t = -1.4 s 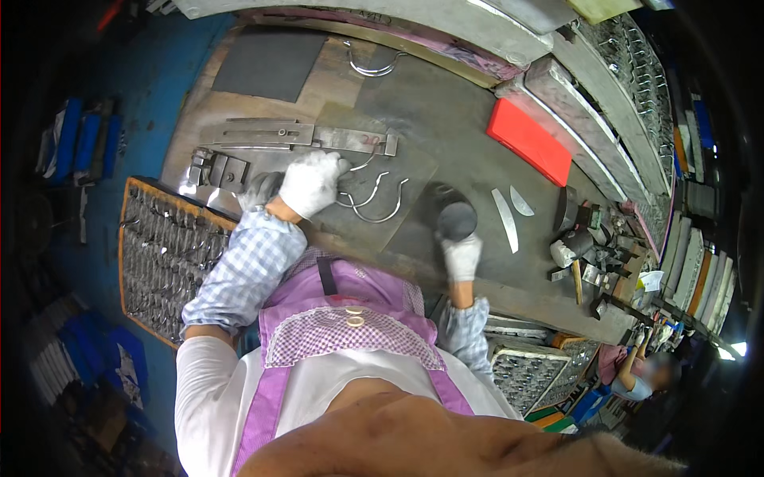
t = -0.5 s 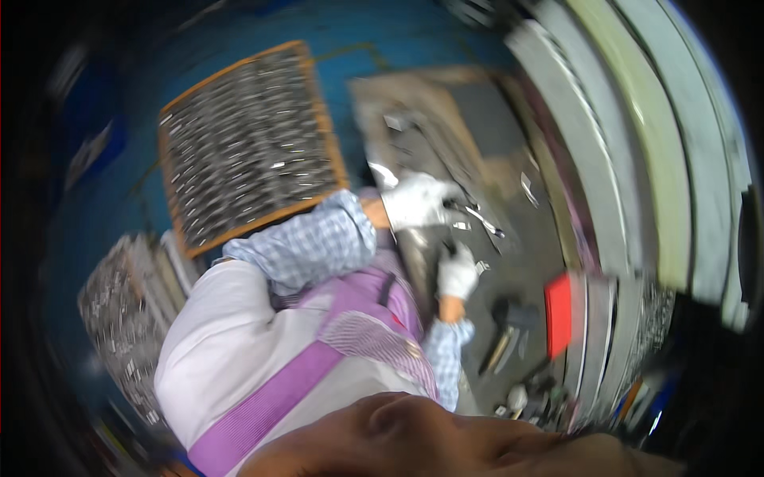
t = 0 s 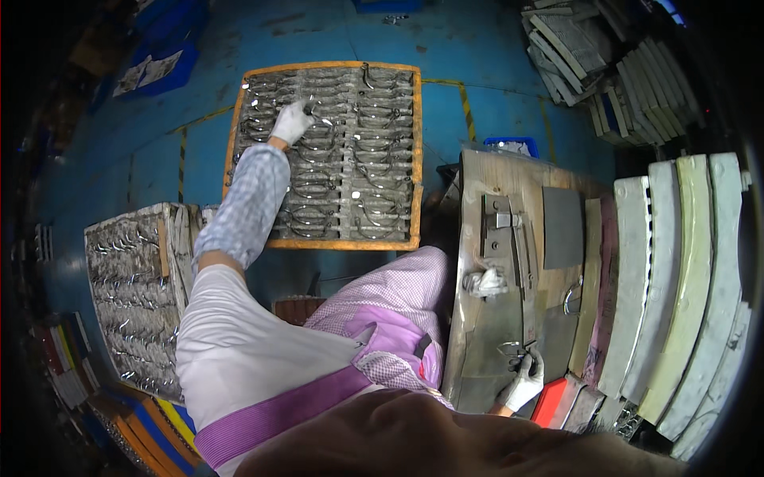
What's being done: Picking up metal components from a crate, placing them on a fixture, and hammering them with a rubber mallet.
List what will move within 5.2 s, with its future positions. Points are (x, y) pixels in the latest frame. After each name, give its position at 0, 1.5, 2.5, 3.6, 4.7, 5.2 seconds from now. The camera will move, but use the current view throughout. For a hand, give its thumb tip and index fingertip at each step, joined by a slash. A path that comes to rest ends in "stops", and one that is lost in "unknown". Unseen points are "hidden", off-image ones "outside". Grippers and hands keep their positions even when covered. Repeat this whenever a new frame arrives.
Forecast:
black rubber mallet: (511, 406) (511, 406) (511, 406) (511, 406) (503, 395) (471, 379)
curved metal handle: (513, 348) (311, 114) hidden hidden hidden hidden
curved metal handle: (516, 361) (506, 329) (317, 84) (281, 90) hidden hidden
curved metal handle: (568, 299) (568, 299) (568, 299) (568, 299) (553, 306) (519, 317)
left hand: (313, 115)/(311, 105) (312, 126)/(314, 126) (321, 85)/(313, 81) (283, 92)/(277, 88) (549, 303)/(549, 296) (511, 311)/(520, 317)
right hand: (528, 355)/(529, 350) (519, 337)/(523, 328) (457, 291)/(459, 277) (443, 308)/(444, 300) (489, 400)/(496, 404) (457, 377)/(460, 379)

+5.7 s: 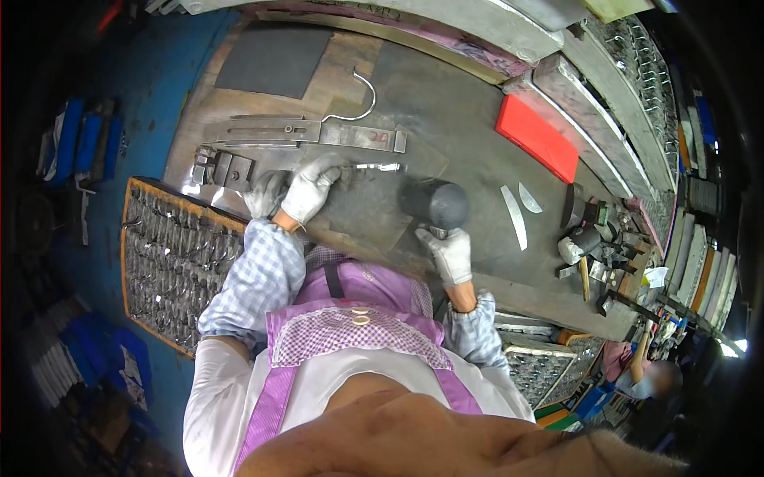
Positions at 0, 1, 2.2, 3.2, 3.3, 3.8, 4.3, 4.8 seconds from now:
black rubber mallet: (434, 207) (441, 223) (437, 224) (464, 171) (461, 171) (447, 172) (453, 178) (458, 184)
curved metal handle: (371, 167) (367, 205) (367, 205) (174, 279) (153, 279) (132, 263) hidden hidden
curved metal handle: (368, 112) (374, 97) (368, 166) (158, 285) (142, 286) (129, 262) hidden hidden
left hand: (339, 172)/(345, 164) (373, 114)/(358, 107) (348, 181)/(354, 179) (165, 277)/(160, 276) (145, 282)/(138, 279) (130, 254)/(130, 257) (161, 334)/(160, 336) (133, 267)/(125, 265)
right hand: (419, 235)/(425, 227) (422, 244)/(438, 231) (420, 242)/(436, 227) (483, 180)/(488, 154) (478, 178)/(480, 153) (466, 177)/(463, 155) (411, 196)/(399, 182) (382, 203)/(374, 194)

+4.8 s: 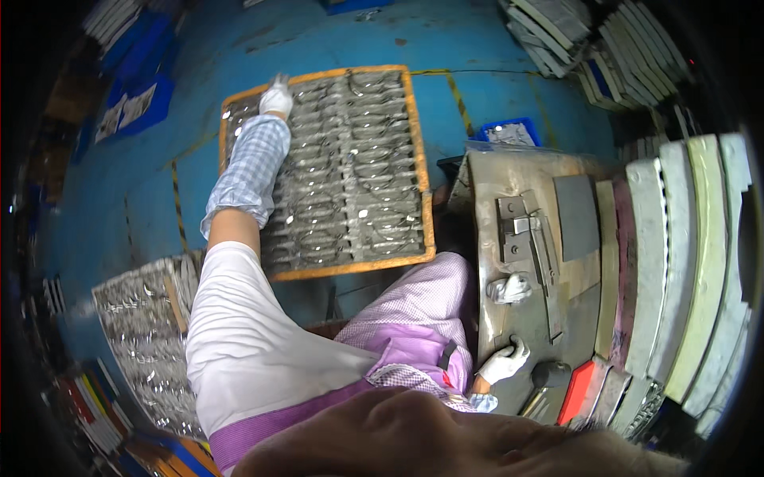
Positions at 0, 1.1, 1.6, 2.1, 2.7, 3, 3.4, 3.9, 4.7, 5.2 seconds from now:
black rubber mallet: (547, 380) (547, 380) (547, 380) (547, 380) (547, 380) (547, 380) (547, 380) (547, 380) (547, 380) (513, 380)
curved metal handle: hidden hidden hidden hidden hidden hidden (250, 208) (533, 264) (566, 308) (551, 285)
curved metal handle: hidden hidden hidden hidden hidden hidden (250, 208) (527, 258) (561, 311) (558, 309)
curved metal handle: hidden hidden hidden hidden hidden hidden (250, 209) (531, 262) (567, 312) (563, 312)
curved metal handle: hidden hidden hidden hidden hidden hidden (250, 210) (536, 269) (584, 306) (584, 306)
curved metal handle: hidden hidden hidden hidden hidden hidden (250, 209) (531, 262) (584, 300) (584, 300)
left hand: (286, 91)/(283, 78) (269, 246)/(252, 231) (273, 253)/(261, 239) (264, 234)/(257, 221) (267, 214)/(255, 209) (266, 204)/(253, 201) (262, 204)/(252, 199) (527, 263)/(536, 251) (560, 304)/(571, 290) (541, 283)/(548, 273)
right hand: (512, 348)/(514, 339) (511, 343)/(512, 333) (513, 341)/(513, 331) (514, 340)/(513, 329) (514, 340)/(513, 330) (513, 340)/(513, 330) (512, 341)/(513, 330) (506, 347)/(510, 339) (536, 390)/(550, 385) (497, 379)/(496, 377)

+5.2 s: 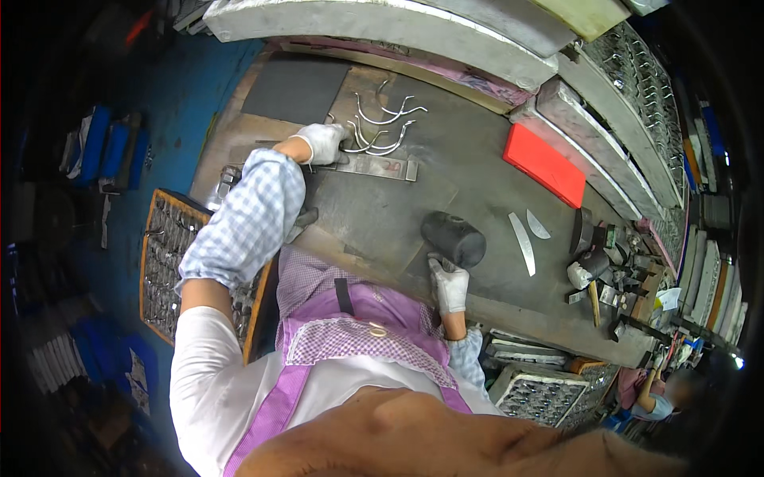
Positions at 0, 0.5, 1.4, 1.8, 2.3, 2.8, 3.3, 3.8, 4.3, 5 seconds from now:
black rubber mallet: (452, 241) (447, 247) (451, 252) (449, 250) (445, 246) (462, 237) (454, 250) (452, 247) (451, 244) (453, 261)
curved metal handle: (350, 149) (375, 190) (374, 195) (364, 244) stops
curved metal handle: (380, 153) (380, 153) (380, 153) (383, 149) (385, 132) (373, 193) (376, 193) (382, 242) stops
curved metal handle: (382, 147) (382, 147) (382, 147) (382, 147) (382, 147) (382, 147) (382, 147) (389, 150) (390, 127) (384, 185)
left hand: (342, 160)/(343, 143) (360, 197)/(370, 190) (360, 202)/(366, 201) (379, 151)/(370, 140) (370, 133)/(370, 125) (347, 196)/(354, 189) (355, 198)/(365, 193) (380, 154)/(380, 148) (380, 134)/(379, 125) (363, 198)/(371, 191)
right hand: (432, 260)/(433, 258) (428, 268)/(436, 263) (431, 273)/(444, 266) (430, 268)/(446, 256) (430, 265)/(440, 259) (438, 259)/(443, 243) (434, 266)/(448, 256) (431, 264)/(444, 253) (431, 264)/(435, 258) (435, 280)/(449, 263)

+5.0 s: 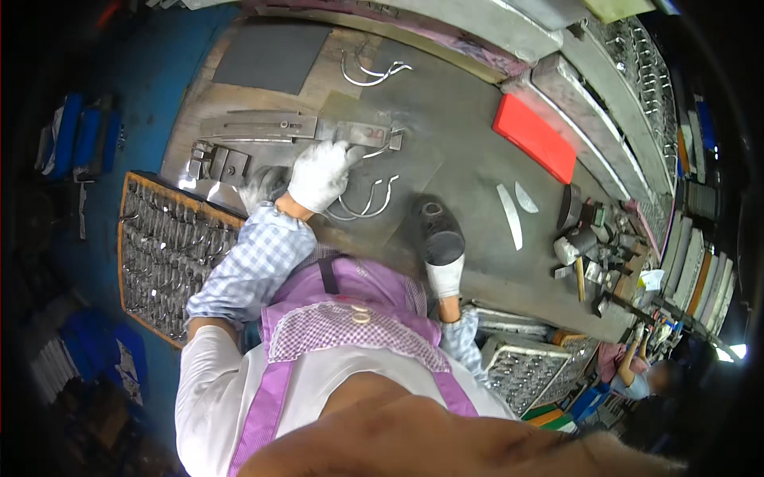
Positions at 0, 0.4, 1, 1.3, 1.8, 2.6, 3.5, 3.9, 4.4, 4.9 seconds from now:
black rubber mallet: (438, 233) (438, 226) (440, 220) (474, 219) (446, 211) (435, 209) (455, 211) (478, 201) stops
curved metal handle: (368, 155) (363, 187) (352, 200) (352, 200) (352, 200) hidden hidden hidden hidden hidden
curved metal handle: (365, 83) (365, 83) (365, 101) (352, 160) (367, 139) (355, 166) (358, 162) (358, 201) stops
left hand: (343, 168)/(352, 160) (349, 192)/(352, 181) (338, 124)/(345, 114) (320, 157)/(327, 152) (328, 145)/(346, 129) (340, 171)/(344, 167) (345, 172)/(348, 166) (345, 213)/(342, 200) (304, 240)/(300, 235) (307, 243)/(303, 236)
right hand: (419, 252)/(433, 234) (413, 246)/(438, 231) (418, 235)/(431, 222) (404, 231)/(409, 213) (422, 226)/(436, 216) (415, 225)/(427, 215) (456, 232)/(464, 226) (444, 285)/(446, 272) (440, 294)/(445, 290) (437, 291)/(442, 288)

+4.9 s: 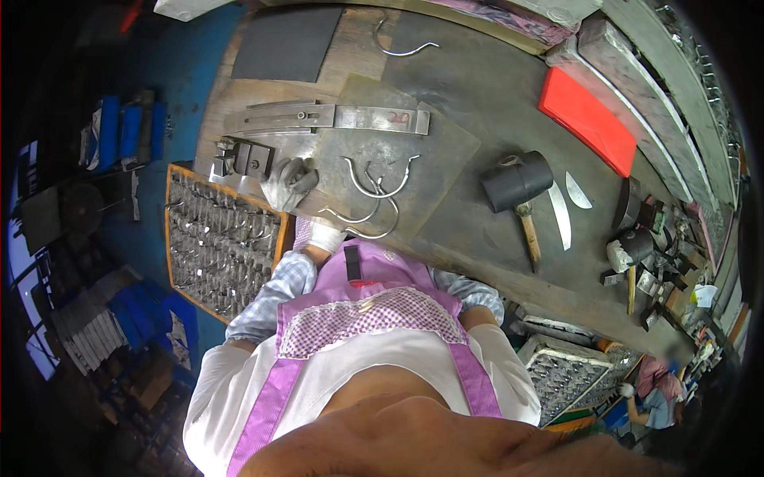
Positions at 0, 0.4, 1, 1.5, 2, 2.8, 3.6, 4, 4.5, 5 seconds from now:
curved metal handle: (359, 219) (359, 219) (359, 219) (359, 219) (357, 214) (377, 220) (209, 310) (238, 300) (245, 316) (235, 298)
curved metal handle: (388, 231) (388, 231) (388, 231) (388, 231) (381, 236) (410, 216) (222, 299) (238, 289) (247, 312) (258, 291)
curved metal handle: (380, 196) (380, 196) (380, 196) (359, 184) (348, 196) (252, 321) (241, 339) (241, 339) hidden hidden
left hand: (347, 227)/(344, 220) (343, 222)/(341, 218) (333, 251)/(332, 239) (364, 192)/(361, 189) (371, 200)/(365, 183) (261, 319)/(255, 314) (252, 291)/(266, 269) (263, 288)/(265, 277) (253, 305)/(255, 300) (250, 297)/(251, 292)
right hand: (481, 282)/(487, 280) (477, 276)/(484, 273) (475, 258)/(484, 255) (467, 240)/(478, 234) (459, 270)/(458, 261) (421, 219)/(415, 209) (235, 281)/(237, 276) (257, 281)/(253, 272) (247, 292)/(248, 288) (272, 279)/(264, 275)

